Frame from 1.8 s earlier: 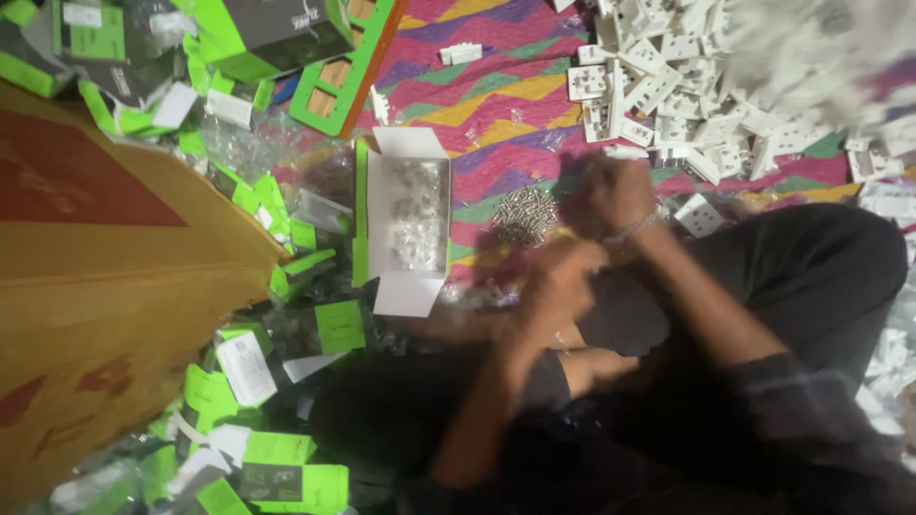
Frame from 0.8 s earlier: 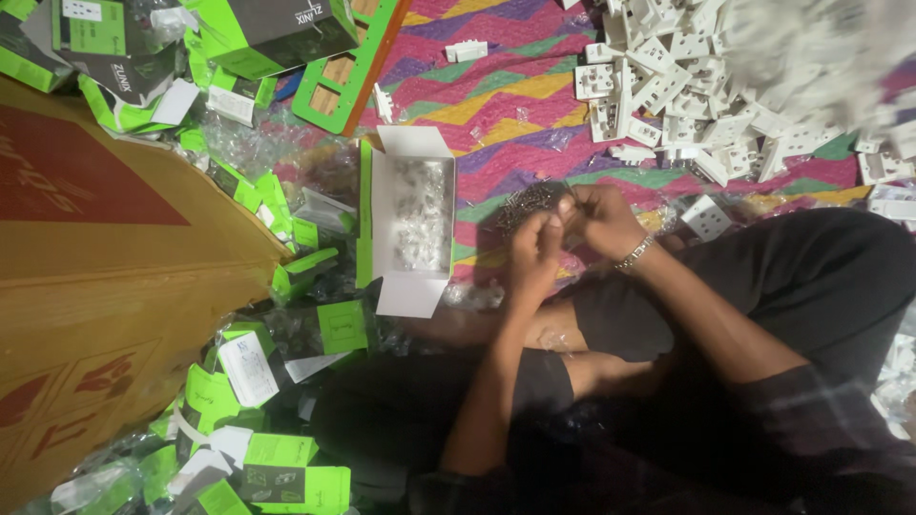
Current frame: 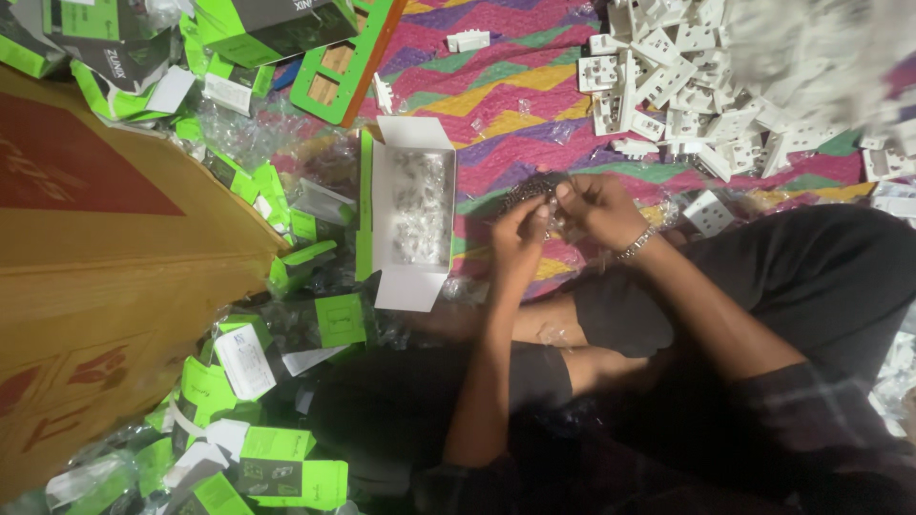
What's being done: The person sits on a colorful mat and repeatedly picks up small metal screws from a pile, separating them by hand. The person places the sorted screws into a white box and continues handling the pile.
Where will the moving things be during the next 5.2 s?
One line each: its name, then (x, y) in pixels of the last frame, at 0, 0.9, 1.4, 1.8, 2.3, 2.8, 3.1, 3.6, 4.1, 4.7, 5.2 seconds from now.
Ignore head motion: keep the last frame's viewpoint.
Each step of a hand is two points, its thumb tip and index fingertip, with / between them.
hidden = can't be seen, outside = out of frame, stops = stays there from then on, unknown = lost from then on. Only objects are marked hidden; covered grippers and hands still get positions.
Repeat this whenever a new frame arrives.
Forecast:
small clear plastic screw packet: (552, 209) (545, 198) (542, 200) (536, 200) (541, 203) (532, 203) hidden hidden hidden hidden hidden
small clear plastic screw packet: hidden hidden hidden hidden hidden hidden hidden hidden (418, 204) (531, 216) (532, 224)
thin metal blade: hidden (569, 186) (562, 185) (563, 186) (548, 201) (542, 205) (558, 193) (583, 174) (576, 183) hidden hidden
left hand: (545, 210)/(543, 196) (540, 211)/(544, 202) (534, 207)/(537, 200) (509, 197)/(527, 196) (518, 200)/(536, 181) (504, 209)/(506, 179) (472, 223)/(467, 213) (421, 202)/(418, 195) (413, 192)/(408, 193) (526, 216)/(529, 214) (533, 236)/(534, 231)
right hand: (559, 190)/(554, 209) (553, 199)/(552, 208) (557, 196)/(570, 199) (557, 196)/(566, 202) (547, 222)/(552, 207) (547, 221)/(545, 207) (659, 233)/(652, 214) (580, 196)/(577, 168) (570, 203)/(573, 177) (546, 227)/(541, 228) (543, 229)/(543, 226)

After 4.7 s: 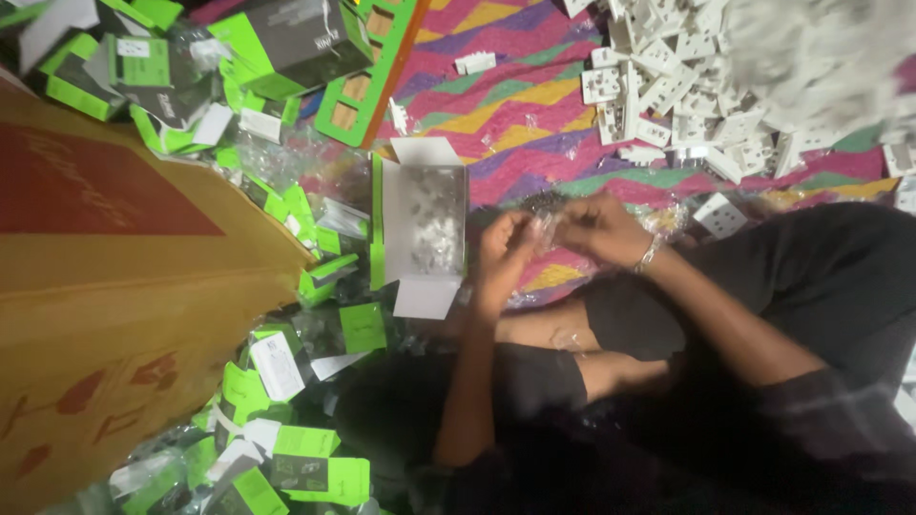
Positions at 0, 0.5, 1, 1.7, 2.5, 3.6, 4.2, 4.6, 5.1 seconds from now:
small clear plastic screw packet: (544, 225) (546, 233) (552, 206) (557, 226) (541, 211) (542, 214) (563, 206) (570, 207) (558, 206)
left hand: (539, 225)/(543, 223) (548, 244)/(549, 239) (538, 205)/(542, 199) (546, 225)/(550, 212) (539, 214)/(541, 207) (535, 207)/(544, 216) (563, 208)/(565, 222) (571, 213)/(573, 228) (562, 213)/(566, 227)
right hand: (559, 235)/(555, 236) (556, 237)/(557, 234) (573, 205)/(566, 190) (565, 228)/(561, 219) (552, 218)/(551, 210) (545, 231)/(539, 208) (570, 190)/(572, 218) (573, 188)/(578, 212) (562, 193)/(569, 212)

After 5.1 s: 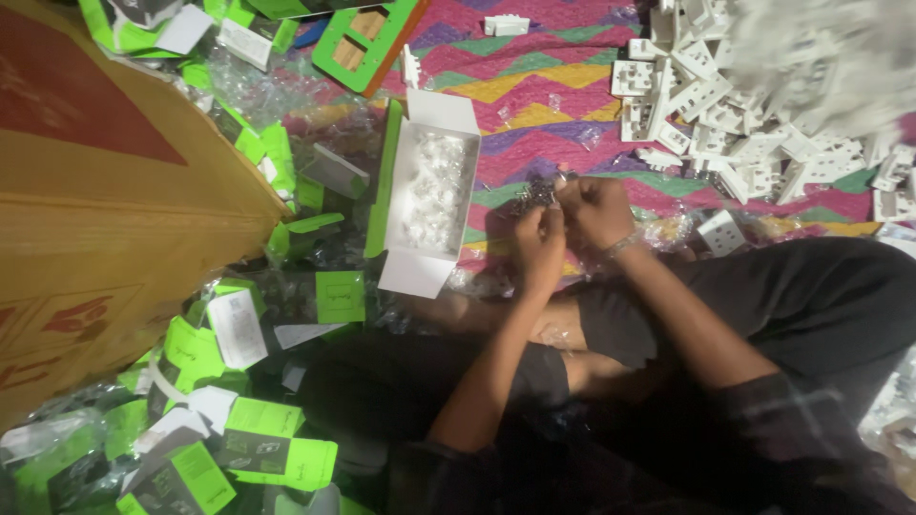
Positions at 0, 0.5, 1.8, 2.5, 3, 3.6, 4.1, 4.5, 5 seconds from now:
small clear plastic screw packet: hidden hidden hidden hidden hidden hidden (449, 183) (531, 213) (545, 208)
thin metal blade: (567, 173) (583, 180) (566, 195) (582, 180) (629, 173) (613, 195) (588, 190) hidden hidden
left hand: (559, 205)/(559, 221) (559, 202)/(559, 201) (545, 206)/(560, 210) (563, 203)/(566, 194) (568, 214)/(559, 217) (448, 178)/(435, 162) (455, 179)/(454, 179) (529, 213)/(530, 206) (546, 217)/(541, 211)
right hand: (563, 185)/(566, 206) (567, 198)/(567, 198) (555, 211)/(556, 214) (573, 194)/(572, 203) (626, 204)/(642, 192) (596, 215)/(598, 177) (575, 211)/(577, 192) (545, 222)/(545, 222) (556, 209)/(555, 217)

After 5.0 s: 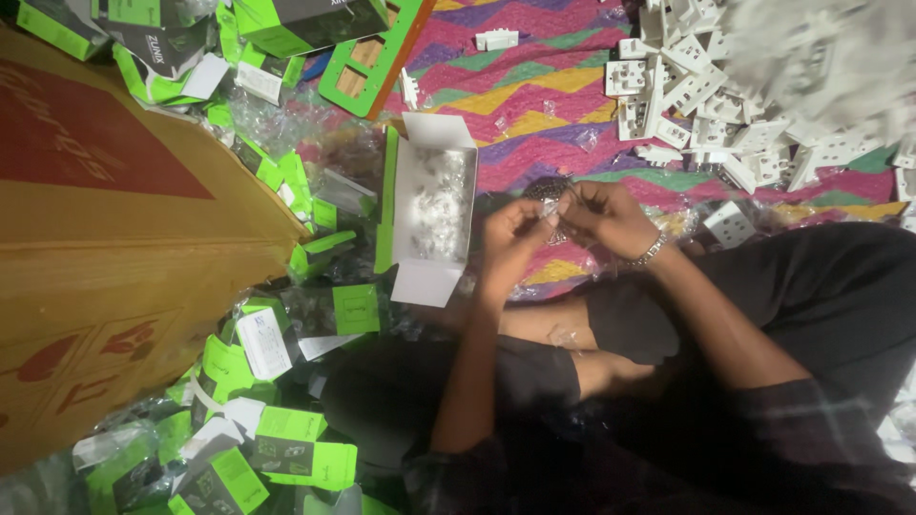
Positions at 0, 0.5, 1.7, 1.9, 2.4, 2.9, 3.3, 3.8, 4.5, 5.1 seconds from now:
small clear plastic screw packet: (551, 210) (543, 209) (550, 199) (564, 202) (595, 166) (560, 200) hidden hidden hidden hidden
small clear plastic screw packet: hidden hidden hidden hidden hidden hidden hidden hidden (513, 187) (554, 199)
left hand: (553, 220)/(548, 213) (538, 210)/(539, 205) (548, 204)/(558, 204) (567, 214)/(571, 218) (552, 233)/(553, 235) (542, 206)/(541, 216) (570, 222)/(558, 244) (456, 201)/(454, 183) (514, 190)/(513, 185) (559, 206)/(561, 201)
right hand: (561, 211)/(561, 219) (555, 222)/(551, 215) (558, 201)/(559, 204) (571, 194)/(568, 208) (614, 150)/(608, 163) (569, 198)/(565, 189) (624, 231)/(611, 219) (687, 203)/(701, 157) (568, 207)/(560, 183) (564, 194)/(561, 201)

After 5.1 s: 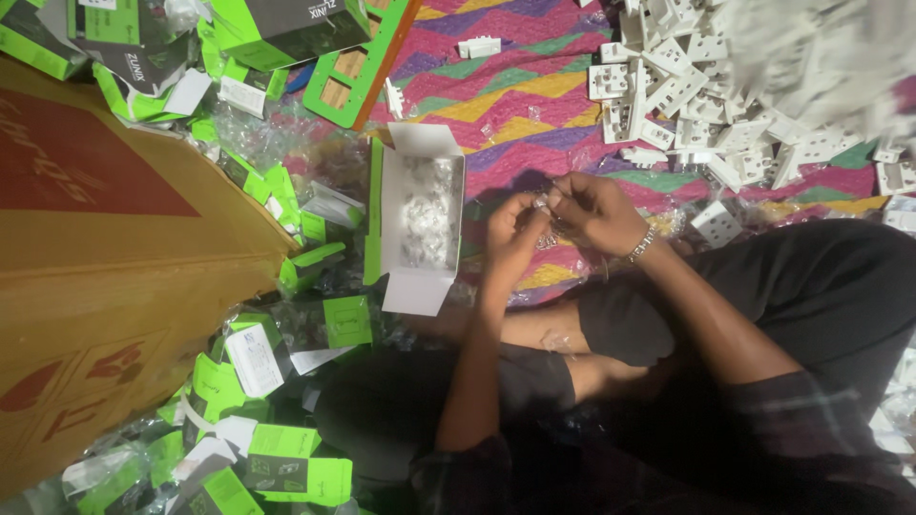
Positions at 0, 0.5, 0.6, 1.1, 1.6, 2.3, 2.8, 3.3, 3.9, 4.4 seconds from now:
small clear plastic screw packet: (542, 203) (542, 207) (544, 208) (543, 209) (581, 219) (564, 203) (579, 202) (551, 195) (546, 195) (538, 194)
left hand: (548, 210)/(549, 205) (539, 204)/(542, 198) (540, 204)/(542, 198) (541, 204)/(541, 201) (572, 223)/(574, 217) (561, 212)/(564, 211) (572, 215)/(569, 221) (549, 201)/(557, 202) (539, 197)/(545, 189) (531, 190)/(540, 185)
right hand: (551, 198)/(549, 205) (552, 211)/(543, 196) (552, 213)/(542, 198) (549, 215)/(544, 207) (593, 175)/(584, 166) (562, 195)/(567, 210) (580, 183)/(582, 192) (556, 191)/(556, 196) (556, 194)/(560, 208) (550, 206)/(553, 155)

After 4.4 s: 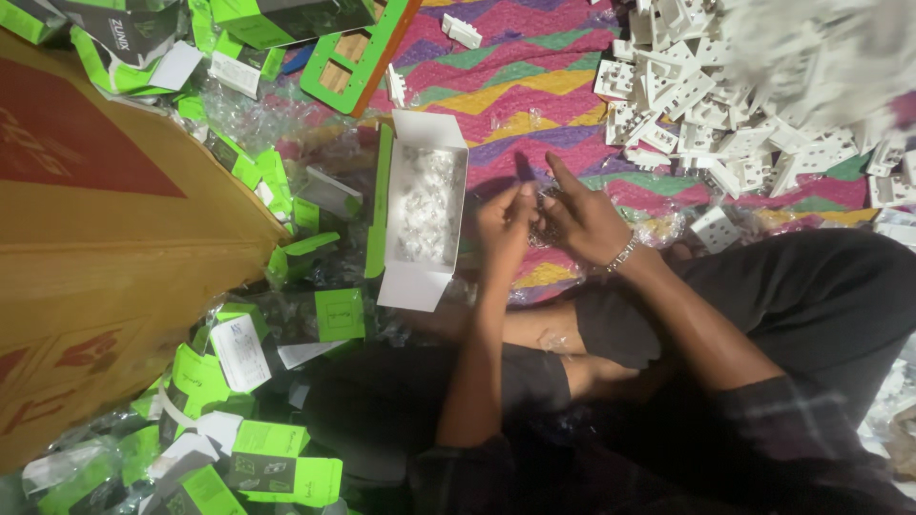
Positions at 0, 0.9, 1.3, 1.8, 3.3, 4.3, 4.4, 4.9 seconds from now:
small clear plastic screw packet: (537, 193) (534, 188) (544, 187) (532, 197) (495, 283) (486, 279) (483, 279) hidden
left hand: (530, 189)/(538, 185) (535, 199)/(532, 178) (539, 198)/(538, 187) (526, 198)/(532, 196) (482, 277)/(478, 276) (468, 267)/(462, 266) (467, 267)/(463, 268) (469, 289)/(464, 269)
right hand: (548, 206)/(553, 155) (548, 197)/(547, 197) (545, 192)/(547, 197) (538, 215)/(541, 215) (514, 308)/(504, 303) (500, 284)/(486, 272) (498, 281)/(485, 274) (531, 234)/(537, 220)

